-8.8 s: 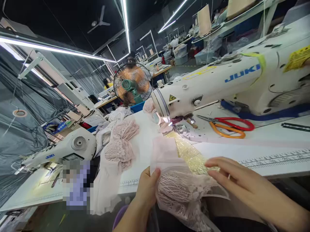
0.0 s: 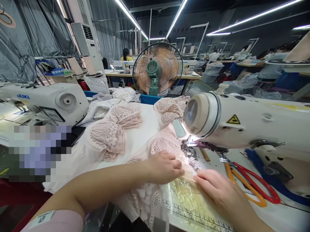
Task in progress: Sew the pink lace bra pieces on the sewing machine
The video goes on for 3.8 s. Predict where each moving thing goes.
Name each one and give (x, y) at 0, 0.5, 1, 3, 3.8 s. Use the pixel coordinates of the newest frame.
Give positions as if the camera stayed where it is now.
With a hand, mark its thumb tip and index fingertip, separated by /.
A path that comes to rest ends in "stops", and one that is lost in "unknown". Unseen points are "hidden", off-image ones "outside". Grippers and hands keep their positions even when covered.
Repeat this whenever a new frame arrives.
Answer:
pink lace bra piece: (156, 161) (158, 157) (159, 156) (153, 154) (163, 158)
left hand: (179, 176)/(181, 173) (176, 176)/(186, 177) (176, 167)/(184, 171) (174, 155)/(167, 154) (173, 155)/(178, 156)
right hand: (200, 183)/(196, 183) (202, 178)/(190, 177) (203, 177)/(191, 171) unknown

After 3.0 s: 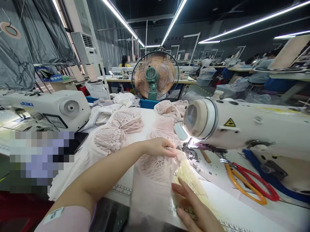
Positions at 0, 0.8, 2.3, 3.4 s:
pink lace bra piece: (157, 158) (167, 161) (168, 158) (167, 157)
left hand: (177, 158)/(171, 158) (176, 158)/(181, 159) (190, 178)/(184, 160) (185, 168)/(182, 160)

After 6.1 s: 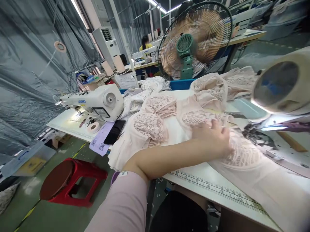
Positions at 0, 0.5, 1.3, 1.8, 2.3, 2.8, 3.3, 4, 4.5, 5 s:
pink lace bra piece: (223, 137) (209, 133) (214, 128) (213, 128) (211, 121) (209, 117) (209, 114) (210, 111) (211, 110) (208, 108)
left hand: (229, 147)/(217, 129) (225, 165)/(206, 133) (221, 152)/(209, 126) (214, 140)/(198, 126) (208, 131)/(195, 121) (228, 138)/(222, 135) (243, 165)/(222, 138) (234, 152)/(218, 129) (257, 186)/(254, 161) (233, 161)/(241, 150)

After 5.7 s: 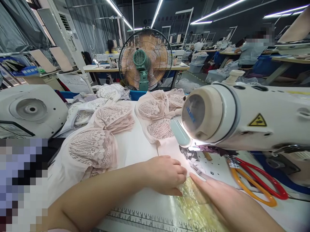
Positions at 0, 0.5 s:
left hand: (181, 195)/(183, 180) (175, 171)/(181, 167)
right hand: (216, 194)/(189, 176) (213, 189)/(186, 161)

